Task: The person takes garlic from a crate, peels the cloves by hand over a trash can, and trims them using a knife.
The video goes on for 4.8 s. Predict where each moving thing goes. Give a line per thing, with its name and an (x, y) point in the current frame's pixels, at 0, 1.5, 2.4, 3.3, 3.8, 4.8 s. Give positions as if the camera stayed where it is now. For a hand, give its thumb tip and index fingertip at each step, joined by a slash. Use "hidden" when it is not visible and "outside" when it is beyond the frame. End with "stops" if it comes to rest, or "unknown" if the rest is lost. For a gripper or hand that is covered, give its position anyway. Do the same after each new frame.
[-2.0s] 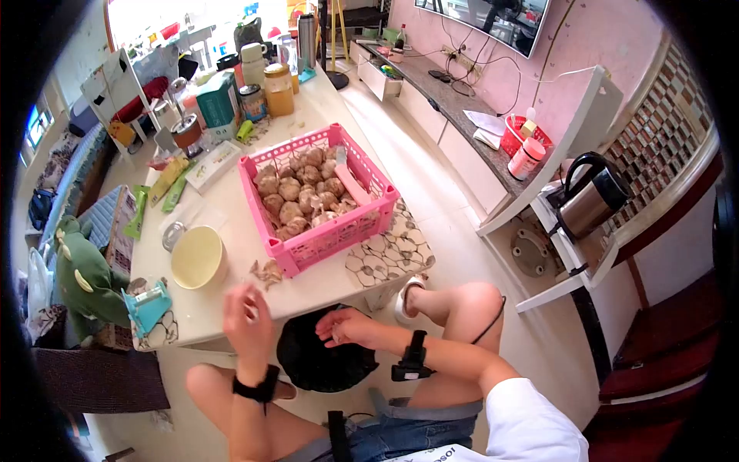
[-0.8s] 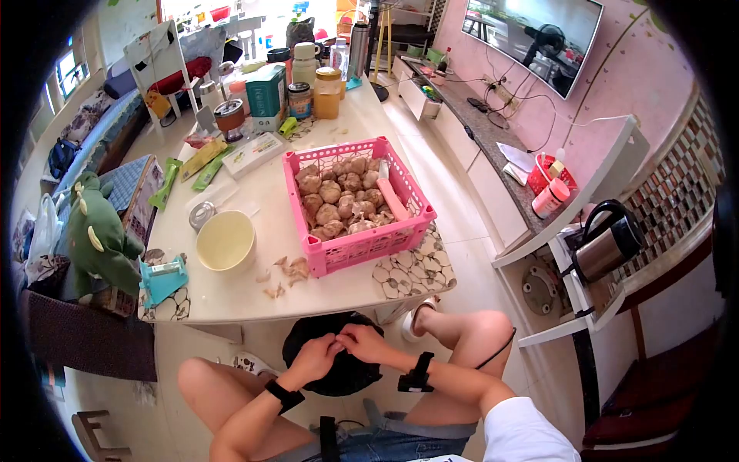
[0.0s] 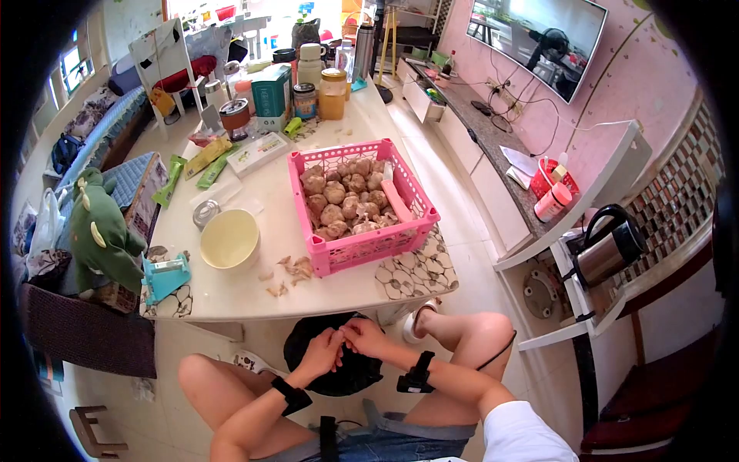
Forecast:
garlic cloves: hidden (338, 329) (338, 335) (340, 326) (344, 331) (294, 266)
left hand: (340, 330)/(341, 343) (328, 316)/(336, 338) (335, 318)/(341, 338) (343, 325)/(346, 340) (345, 329)/(342, 339) (293, 265)/(290, 258)
right hand: (339, 328)/(342, 335) (343, 317)/(347, 329) (340, 318)/(340, 326) (343, 313)/(342, 326) (343, 318)/(345, 333) (344, 363)/(343, 355)

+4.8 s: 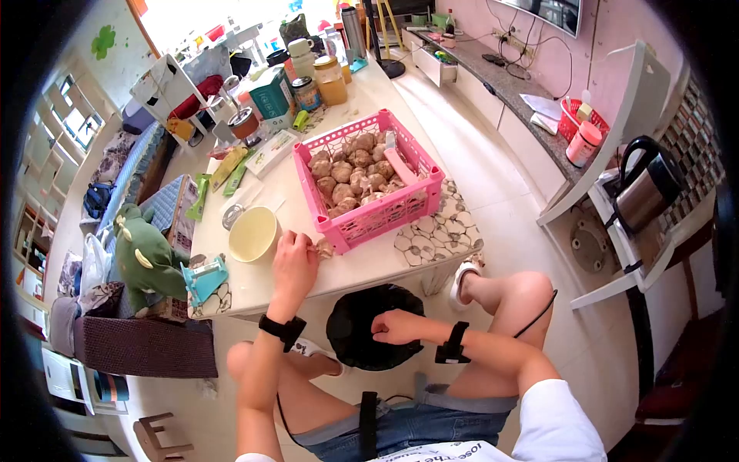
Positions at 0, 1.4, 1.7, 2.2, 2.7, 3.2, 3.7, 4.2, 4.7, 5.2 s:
garlic bulb: hidden hidden (317, 163) (305, 175) (338, 301) (368, 305) (370, 304) (365, 302) (367, 302) (371, 305)
left hand: (311, 247)/(308, 241) (336, 317)/(332, 317) (334, 315)/(331, 314) (335, 316)/(332, 313) (330, 302)/(332, 291) (366, 313)/(358, 304) (366, 315)/(361, 311) (358, 309)/(354, 303) (357, 311)/(359, 305) (357, 313)/(361, 308)
right hand: (377, 336)/(377, 328) (310, 174)/(299, 169) (313, 177)/(315, 160) (312, 181)/(308, 160) (341, 313)/(340, 290) (366, 315)/(369, 293) stops

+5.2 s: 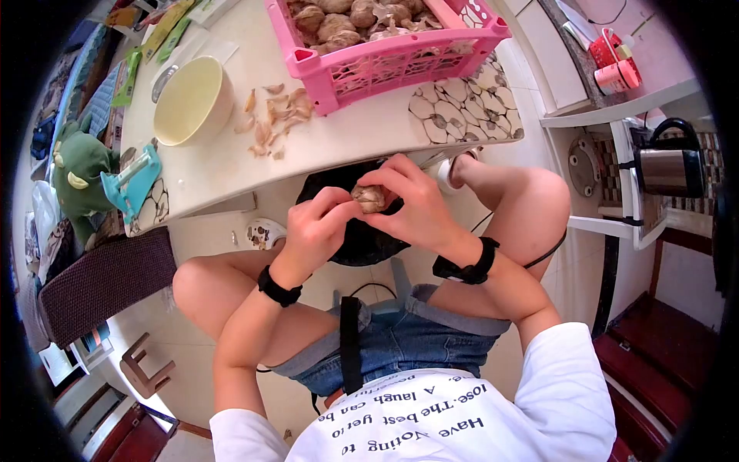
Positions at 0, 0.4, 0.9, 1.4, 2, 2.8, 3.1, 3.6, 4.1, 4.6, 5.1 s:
garlic bulb: (369, 198) (370, 204) (374, 195) (368, 208) (368, 213) (361, 208) (359, 210) (364, 191) stops
left hand: (346, 207)/(355, 202) (346, 213)/(358, 208) (343, 212)/(342, 208) (356, 215)/(352, 204) (357, 224)/(350, 214) (356, 207)/(350, 204) (348, 200)/(346, 208) (339, 198)/(345, 200) (347, 195)/(343, 191) (340, 194)/(337, 194) (348, 195)/(346, 199)
right hand: (365, 208)/(367, 183) (366, 219)/(364, 187) (373, 214)/(371, 179) (373, 222)/(358, 190) (372, 226)/(356, 198) (366, 224)/(351, 190) (360, 225)/(348, 193) (366, 204)/(357, 175) (363, 211)/(354, 183) (366, 208)/(355, 179) (368, 206)/(353, 179)

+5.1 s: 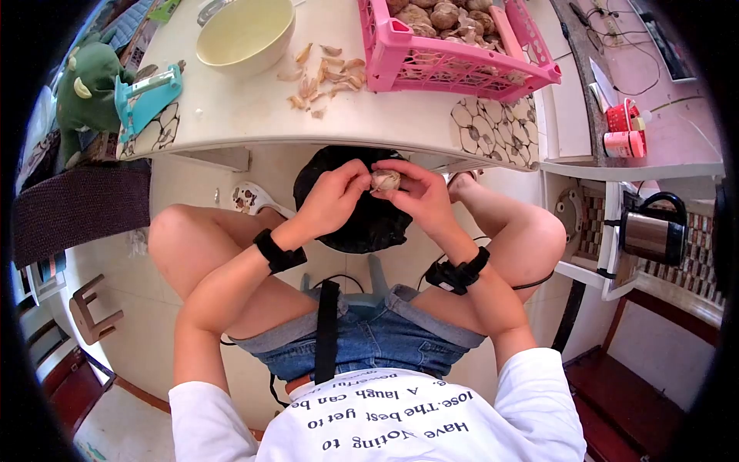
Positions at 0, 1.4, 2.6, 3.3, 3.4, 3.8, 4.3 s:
left hand: (371, 176)/(364, 179) (381, 187)/(373, 181) (378, 181)/(368, 184) (361, 186)/(373, 190) (368, 182)/(374, 187) (378, 184)/(374, 176) (359, 180)/(358, 174)

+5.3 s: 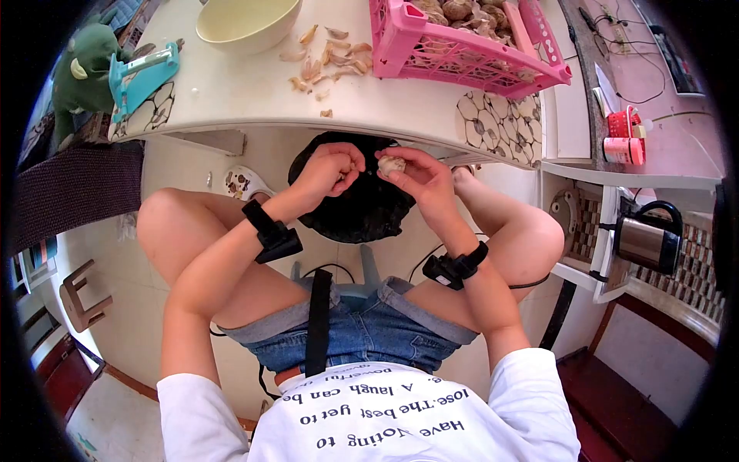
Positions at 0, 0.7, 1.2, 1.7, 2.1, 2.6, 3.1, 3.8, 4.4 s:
left hand: (354, 161)/(358, 166) (372, 181)/(367, 178) (364, 172)/(367, 178) (378, 164)/(372, 179) (369, 171)/(366, 181) (382, 165)/(380, 184) (380, 179)/(379, 187) (377, 168)/(372, 172) (374, 162)/(368, 174)
right hand: (391, 172)/(387, 146) (382, 181)/(376, 156) (381, 175)/(375, 152) (377, 181)/(378, 155) (394, 166)/(387, 149) (390, 169)/(387, 147) (402, 156)/(393, 143) (392, 164)/(385, 147) (392, 165)/(388, 147)

